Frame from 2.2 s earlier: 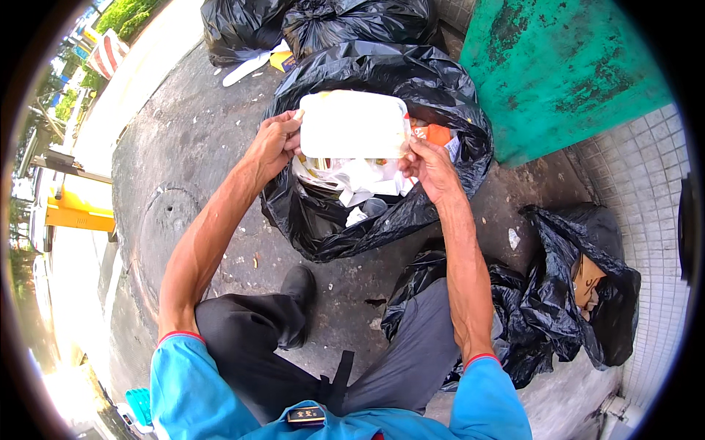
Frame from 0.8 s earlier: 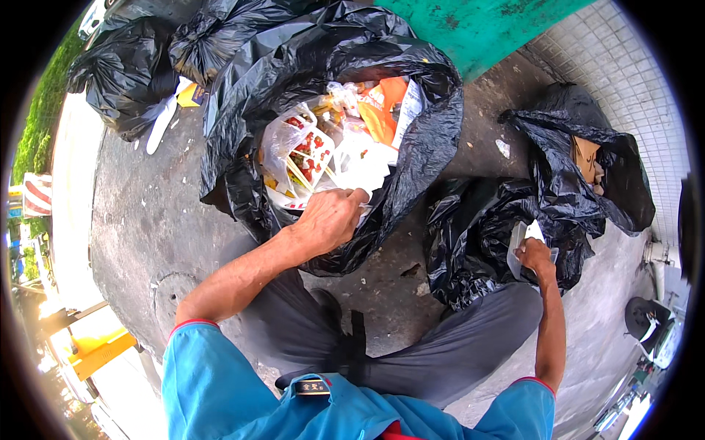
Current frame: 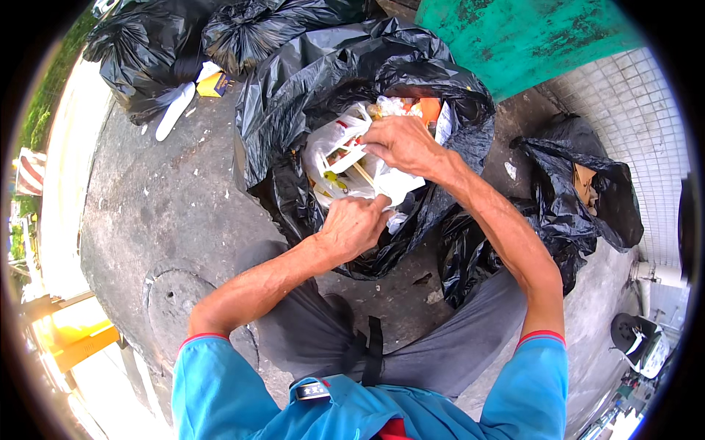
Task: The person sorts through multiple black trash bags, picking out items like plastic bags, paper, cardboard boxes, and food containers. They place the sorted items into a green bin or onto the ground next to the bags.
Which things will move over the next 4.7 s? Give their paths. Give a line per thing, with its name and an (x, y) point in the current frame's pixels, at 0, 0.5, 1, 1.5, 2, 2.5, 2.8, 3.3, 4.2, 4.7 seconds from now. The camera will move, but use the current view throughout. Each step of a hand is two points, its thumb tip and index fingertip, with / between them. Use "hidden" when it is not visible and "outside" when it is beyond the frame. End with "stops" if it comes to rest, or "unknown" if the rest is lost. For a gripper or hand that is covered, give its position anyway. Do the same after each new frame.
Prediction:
white rectangular takeout lid: (348, 148) (347, 127) (391, 129) (409, 111) (431, 104) (449, 159) (452, 129) (436, 87) (563, 228) (532, 254)
clear plastic takeout tub: hidden hidden (335, 150) (358, 154) (357, 145) (362, 135) (334, 121) (349, 115) (554, 238) (524, 255)
smiley-face plastic bag of food scraps: (347, 165) (331, 156) (338, 153) (350, 146) (358, 156) (357, 165) (357, 165) (357, 165) (357, 165) (360, 153)
left hand: (385, 215)/(383, 205) (345, 181)/(330, 190) (354, 181)/(346, 178) (375, 180)/(370, 178) (363, 178)/(357, 172) (353, 150)/(340, 150) (304, 118)/(308, 123) (301, 114)/(311, 116) (450, 173)/(447, 171) (371, 184)/(371, 174)
right hand: (372, 150)/(369, 145) (376, 118)/(380, 125) (426, 120)/(426, 132) (461, 120)/(456, 131) (477, 109)/(473, 121) (488, 150)/(484, 161) (500, 127)/(491, 134) (489, 113)/(476, 115) (583, 257)/(575, 258) (530, 262)/(539, 255)

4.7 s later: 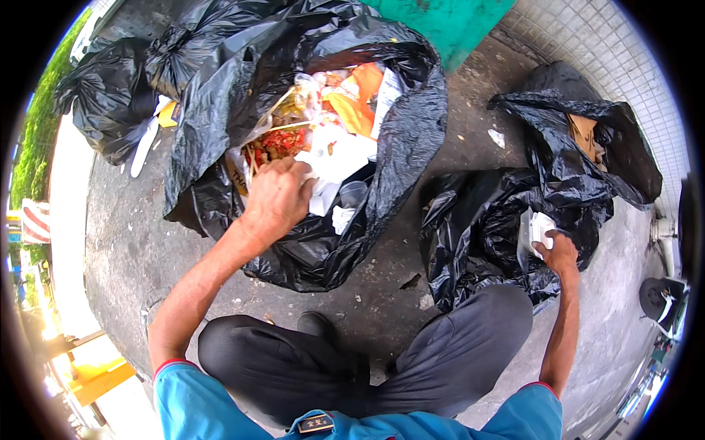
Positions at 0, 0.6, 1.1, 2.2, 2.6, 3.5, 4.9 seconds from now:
white rectangular takeout lid: (542, 232) hidden hidden hidden hidden (533, 247) hidden
clear plastic takeout lid: hidden hidden hidden hidden hidden (266, 123) (231, 137)
smiley-face plastic bag of food scraps: (284, 145) (279, 162) (288, 164) (275, 163) (272, 154) (275, 169) (254, 170)
left hand: (309, 179)/(307, 168) (334, 236)/(347, 221) (326, 218)/(326, 195) (324, 232)/(333, 218) (289, 188)/(290, 173) (250, 149)/(247, 137) (216, 161)/(206, 149)
right hand: (541, 243)/(551, 232) (330, 162)/(328, 162) (387, 187)/(384, 179) (307, 134)/(312, 119) (294, 137)/(294, 124) (270, 134)/(289, 98) (327, 140)/(319, 129)

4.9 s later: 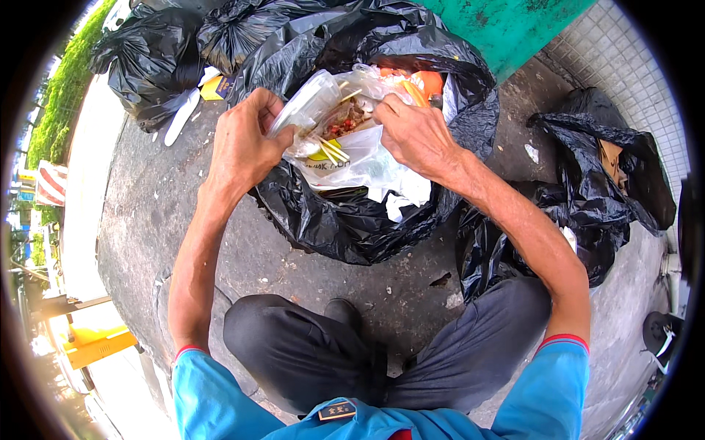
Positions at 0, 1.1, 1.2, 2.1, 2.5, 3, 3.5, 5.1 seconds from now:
clear plastic takeout lid: (303, 108) (301, 99) (314, 97) (295, 87) (313, 97) (292, 99) (332, 119) (289, 65)
clear sauce-stained plastic tub: hidden (383, 130) (387, 123) (421, 90) (379, 135) (401, 113) (388, 16) (282, 122)
smiley-face plastic bag of food scraps: (342, 137) (355, 146) stops
left hand: (284, 128)/(275, 115) (288, 122)/(281, 104) (299, 119)/(294, 100) (296, 107)/(285, 105) (315, 118)/(306, 112) (290, 123)/(284, 112) (292, 134)/(300, 113) (249, 86)/(244, 91)
right hand: (392, 128)/(385, 117) (403, 112)/(396, 80) (409, 115)/(400, 75) (459, 102)/(453, 80) (397, 130)/(397, 105) (416, 83)/(417, 79) (411, 4)/outside (287, 129)/(298, 88)

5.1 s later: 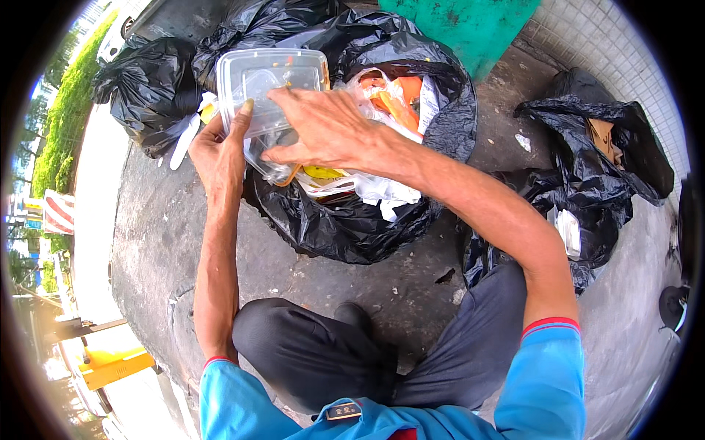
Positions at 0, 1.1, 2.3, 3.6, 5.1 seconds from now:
clear plastic takeout lid: (273, 88) (251, 77) (550, 255) (502, 214) (502, 214)
clear sauce-stained plastic tub: (272, 137) (245, 123) (549, 263) (534, 237) (534, 237)
smiley-face plastic bag of food scraps: (336, 165) (336, 165) (336, 165) (328, 146) (276, 97)
orange delivery bag with receipt: (399, 101) (399, 101) (399, 101) (399, 101) (426, 51)
crumpled black trash bag: (536, 229) (536, 229) (528, 250) (543, 250) (543, 250)
left hand: (242, 109)/(238, 114) (213, 93)/(207, 91) (533, 256)/(519, 253) (318, 173)/(296, 123) (231, 75)/(221, 79)
right hand: (278, 145)/(286, 107) (383, 68)/(381, 59) (582, 320)/(589, 317) (308, 163)/(308, 162) (425, 51)/(430, 48)

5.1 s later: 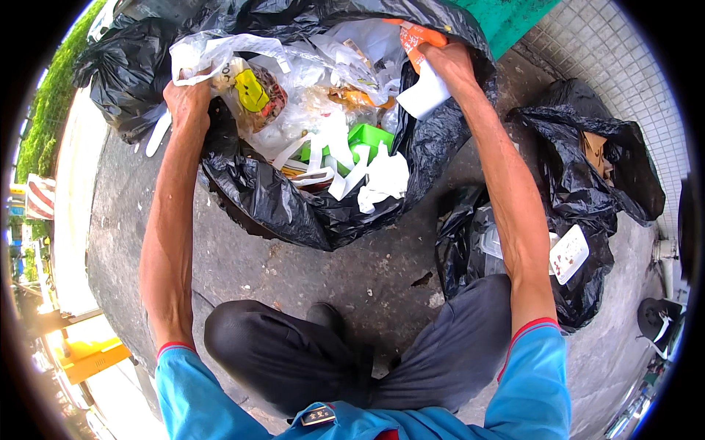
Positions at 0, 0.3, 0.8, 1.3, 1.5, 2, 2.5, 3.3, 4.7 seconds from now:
smiley-face plastic bag of food scraps: (251, 88) (237, 56) (228, 72) (214, 82) (210, 91) (218, 96) (275, 118) (262, 115) (285, 109)
orange delivery bag with receipt: (419, 46) (374, 64) (317, 68) (278, 61) (286, 56) (340, 59) (407, 71) hidden (311, 60)
translucent white plastic bag: (325, 82) (325, 82) (325, 82) (316, 79) (312, 78) (303, 75) (342, 94) (326, 77) (313, 114)
large open black trash bag: (344, 126) (327, 123) (315, 126) (313, 127) (311, 119) (311, 122) (324, 123) (322, 126) (313, 112)
left hand: (206, 63)/(197, 67) (189, 50)/(182, 54) (198, 70)/(192, 67) (177, 81)/(170, 77) (174, 88)/(167, 85) (186, 80)/(179, 76) (252, 100)/(245, 93) (243, 85)/(235, 84) (284, 65)/(287, 59)
right hand: (418, 46)/(423, 43) (371, 66)/(376, 64) (342, 99)/(355, 86) (265, 104)/(310, 70) (271, 88)/(319, 68) (363, 50)/(360, 59) (384, 82)/(397, 82) (368, 72)/(378, 66) (301, 102)/(314, 82)

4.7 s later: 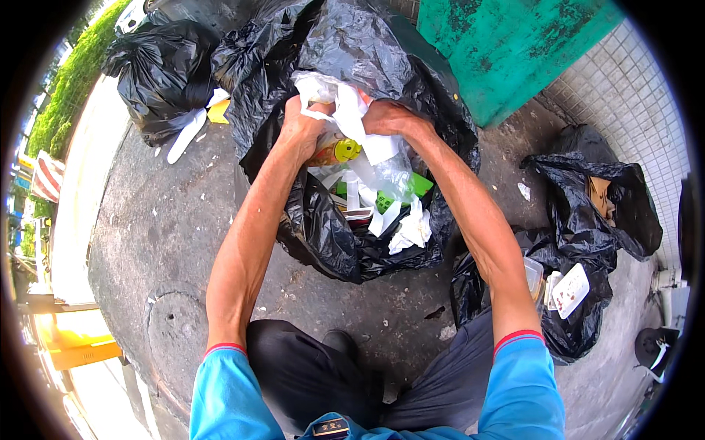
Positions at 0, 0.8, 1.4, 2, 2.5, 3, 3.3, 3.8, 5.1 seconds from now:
smiley-face plastic bag of food scraps: (336, 143) (322, 132) (341, 120) (381, 54) outside outside outside hidden hidden
orange delivery bag with receipt: (363, 99) hidden hidden hidden hidden hidden outside hidden hidden
translucent white plastic bag: (380, 159) (368, 129) (420, 152) (509, 102) (462, 25) outside outside outside hidden
large open black trash bag: (358, 148) (316, 132) (297, 152) (342, 176) (355, 162) (348, 163) (352, 143) (347, 137) (372, 6)
large white paper sheet: hidden (259, 125) (259, 125) (259, 125) (259, 125) (259, 125) (259, 125) (385, 64) hidden
left hand: (336, 99)/(337, 92) (257, 122)/(255, 109) (243, 35)/(262, 47) (287, 79)/(268, 102) (328, 83)/(330, 94) (406, 209)/(402, 200) (396, 232)/(393, 227) (329, 77)/(322, 72) (311, 186)/(309, 199)
right hand: (347, 137)/(358, 118) (340, 104)/(352, 102) (385, 68)/(379, 72) outside outside outside outside unknown

